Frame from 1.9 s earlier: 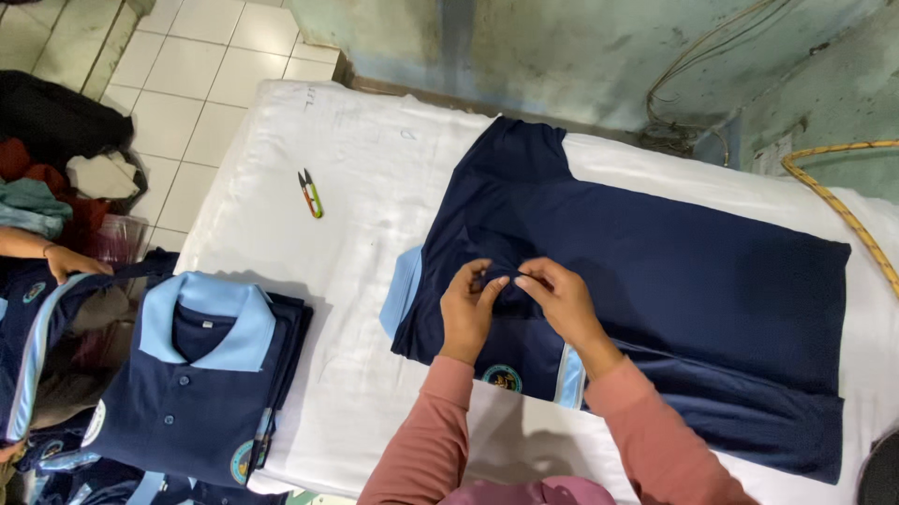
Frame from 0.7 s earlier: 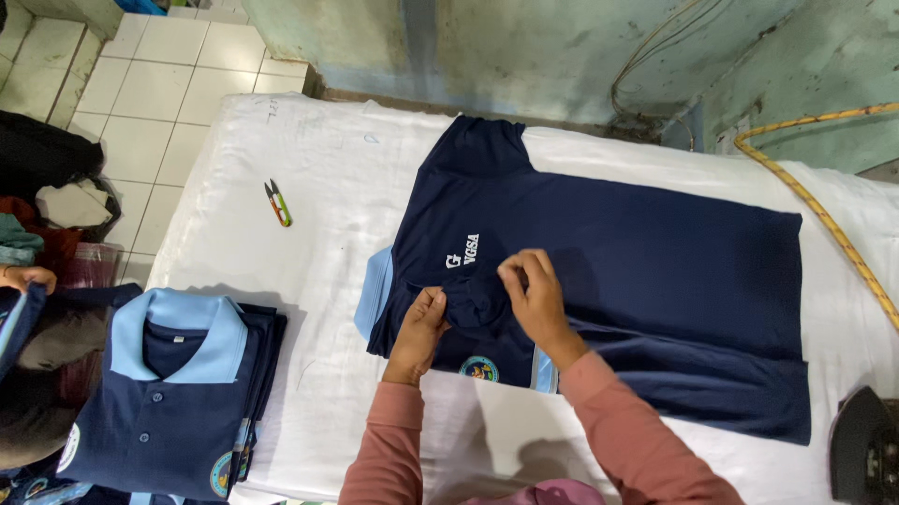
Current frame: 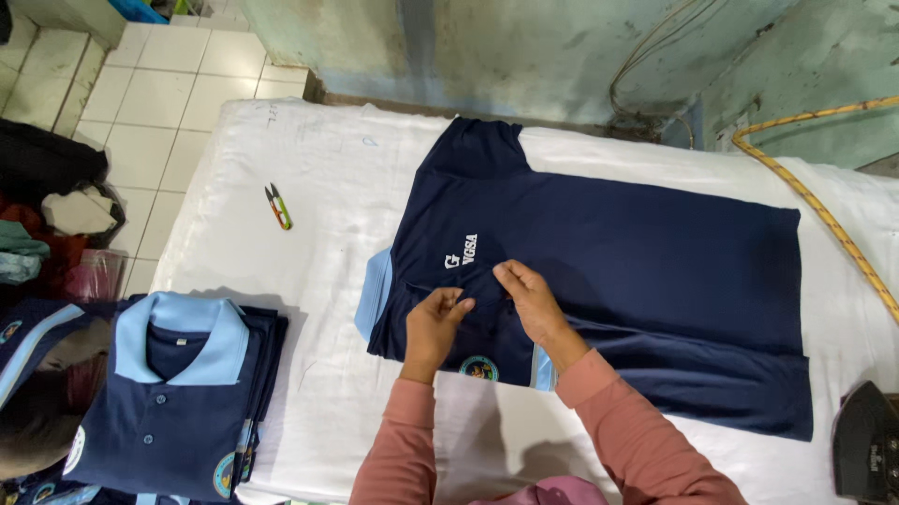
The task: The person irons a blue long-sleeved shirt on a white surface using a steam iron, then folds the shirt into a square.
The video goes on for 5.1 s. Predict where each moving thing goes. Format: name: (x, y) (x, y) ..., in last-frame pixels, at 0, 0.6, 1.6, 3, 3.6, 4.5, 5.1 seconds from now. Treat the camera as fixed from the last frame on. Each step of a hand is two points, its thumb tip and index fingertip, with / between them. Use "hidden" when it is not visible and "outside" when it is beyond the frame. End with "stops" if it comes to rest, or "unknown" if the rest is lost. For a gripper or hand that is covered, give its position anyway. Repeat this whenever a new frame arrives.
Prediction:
left hand: (472, 301)/(463, 297) (446, 294)/(452, 283) (470, 286)/(469, 281) (387, 333)/(387, 306) (553, 328)/(533, 273) (570, 305)/(561, 275) (445, 326)/(418, 292)
right hand: (499, 268)/(493, 273) (492, 272)/(490, 278) (472, 308)/(487, 292) (735, 377)/(727, 380) (757, 352)/(750, 358) (702, 363)/(727, 339) (692, 363)/(724, 336)

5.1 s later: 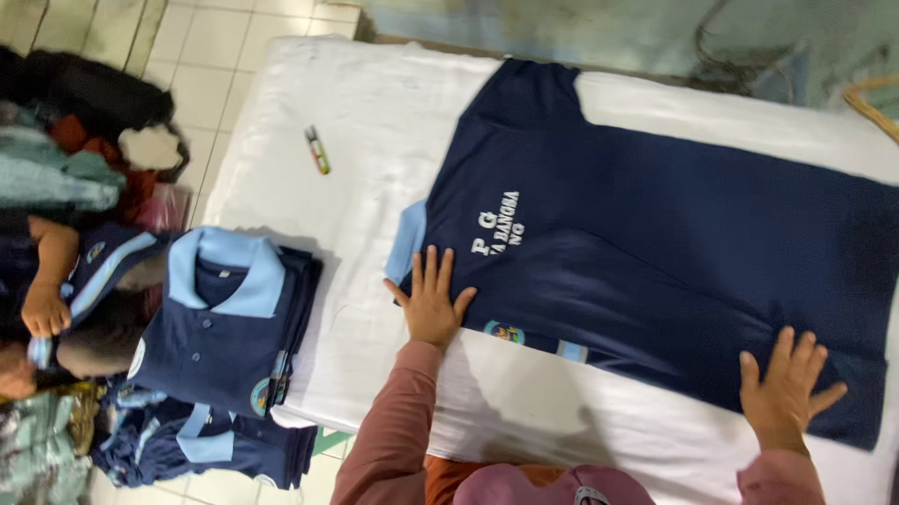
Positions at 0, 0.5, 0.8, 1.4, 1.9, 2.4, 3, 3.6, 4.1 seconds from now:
navy polo shirt with light blue collar: (639, 267) (631, 250) (629, 254) (623, 287) (597, 292) (631, 291) (635, 308) (639, 306) (668, 302)
left hand: (475, 288)/(450, 252) (439, 188)/(432, 193) (435, 193)/(440, 174) (421, 193)/(431, 190) (430, 195)/(438, 189) (423, 189)/(436, 190) (519, 252)/(501, 209) (547, 301)/(562, 289) (573, 237)/(561, 203)
right hand: (745, 356)/(789, 331) (791, 225)/(794, 206) (794, 211)/(794, 154) (782, 360)/(770, 313) (587, 121)/(610, 125) (563, 349)/(554, 350) (570, 359)/(569, 359) (838, 384)/(847, 384) (862, 305)/outside

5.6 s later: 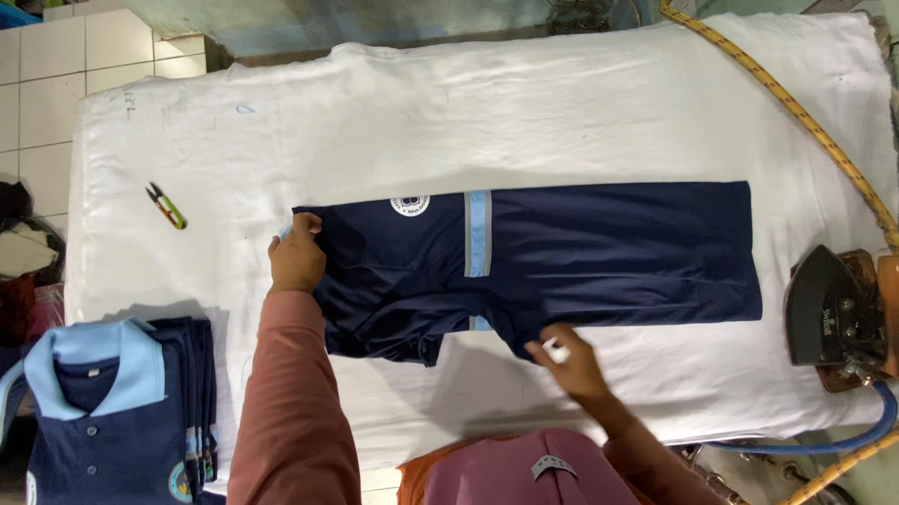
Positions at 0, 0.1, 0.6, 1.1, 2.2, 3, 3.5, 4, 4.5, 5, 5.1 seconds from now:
steam iron with wooden handle: (839, 311) (839, 311) (839, 311) (839, 311) (839, 311) (839, 311) (830, 307) (810, 298) (569, 248) (709, 242) (722, 235)
left hand: (308, 240)/(316, 226) (308, 241)/(317, 231) (308, 250)/(325, 234) (297, 245)/(324, 231) (548, 279)/(537, 237) (553, 304)/(531, 243) (553, 307)/(529, 251) (281, 224)/(274, 215) (516, 266)/(481, 230) stops
right hand: (527, 346)/(539, 335) (606, 325)/(614, 314) (659, 296)/(666, 292) (744, 331)/(751, 360) (704, 249)/(701, 247) (725, 448)/(714, 414) (868, 298)/outside (784, 238)/(785, 271) (579, 242)/(586, 219) (734, 228)/(748, 227) (753, 217)/(765, 220)

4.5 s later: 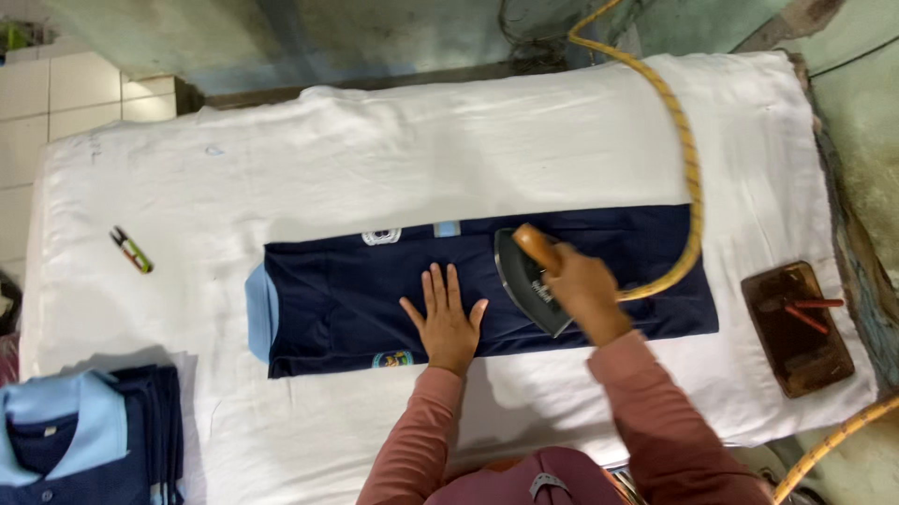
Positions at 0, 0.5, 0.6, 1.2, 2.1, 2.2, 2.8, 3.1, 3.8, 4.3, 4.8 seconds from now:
navy polo shirt with light blue collar: (485, 288) (481, 293) (483, 293) (491, 290) (479, 290) (480, 293) (416, 301) (415, 300) (416, 298) (340, 311) (317, 324)
steam iron with wooden handle: (538, 278) (666, 266) (677, 259) (695, 341) (784, 322) stops
left hand: (486, 299)/(451, 266) (491, 300)/(456, 266) (491, 299)/(457, 265) (504, 302)/(462, 268) (608, 348)/(613, 295) (607, 348)/(610, 298) (419, 275)/(451, 270) (440, 278)/(455, 273) (482, 283)/(449, 249) (439, 360)/(413, 333) (334, 374)/(347, 369)
right hand: (545, 272)/(550, 250) (684, 254)/(697, 252) (700, 243)/(712, 244) (733, 348)/(731, 337) (670, 289)/(698, 285) (666, 285)/(688, 280) (494, 309)/(507, 258) (515, 272)/(524, 235) (548, 294)/(565, 294) (355, 282)/(369, 235) (326, 307)/(325, 265)

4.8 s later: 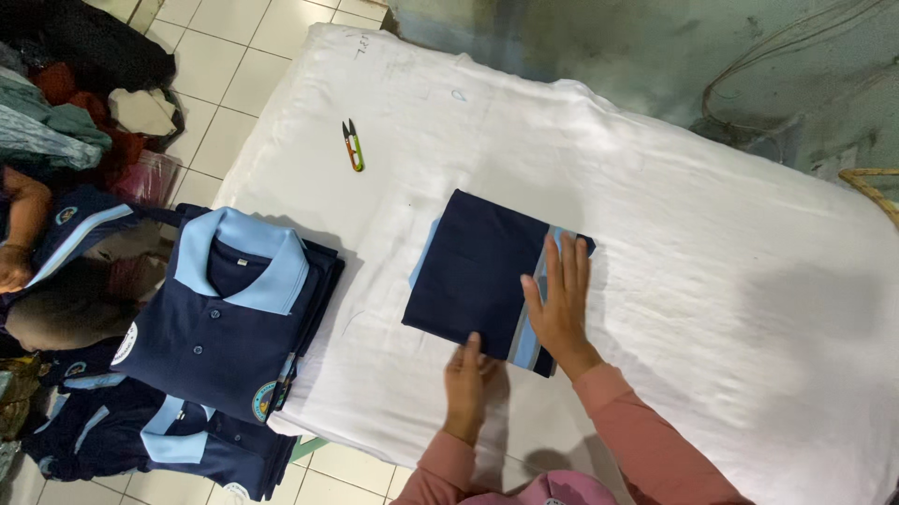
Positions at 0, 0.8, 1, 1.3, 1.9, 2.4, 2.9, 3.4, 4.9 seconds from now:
navy polo shirt with light blue collar: (494, 286) (489, 273) (492, 278) (592, 322) (731, 392) (696, 379) (718, 383) (714, 383) (691, 378)
left hand: (475, 337)/(485, 338) (434, 297)/(403, 291) (437, 301)/(404, 288) (519, 334)/(533, 262) (630, 283)/(669, 273) (681, 301)/(653, 293) (743, 347)/(737, 321) (720, 366)/(724, 329) (591, 396)/(577, 393)
right hand: (527, 278)/(549, 241) (482, 224)/(481, 198) (486, 225)/(482, 202) (658, 315)/(643, 289) (661, 442)/(670, 414) (698, 395)/(729, 366) (796, 370)/(806, 359) (797, 425)/(812, 422) (700, 442)/(735, 416)

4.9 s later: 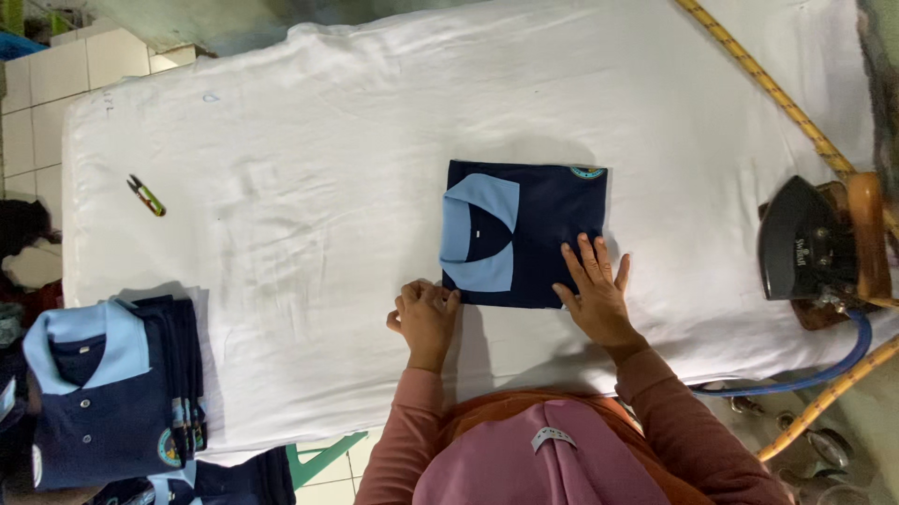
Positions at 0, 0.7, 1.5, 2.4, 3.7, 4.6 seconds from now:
navy polo shirt with light blue collar: (523, 234) (520, 238) (512, 244) (522, 232) (522, 240) (501, 264)
steam iron with wooden handle: (816, 244) (807, 234) (474, 192) (543, 279) (808, 257) hidden
left hand: (455, 297)/(444, 300) (456, 295)/(438, 294) (450, 293)/(432, 279) (445, 270)/(441, 268) (453, 295)/(431, 277) (424, 317)/(431, 298)
right hand: (554, 283)/(564, 246) (816, 235)/(843, 209) (476, 173)/(473, 168) (562, 303)/(543, 278) (831, 258)/outside (571, 246)/(563, 225)

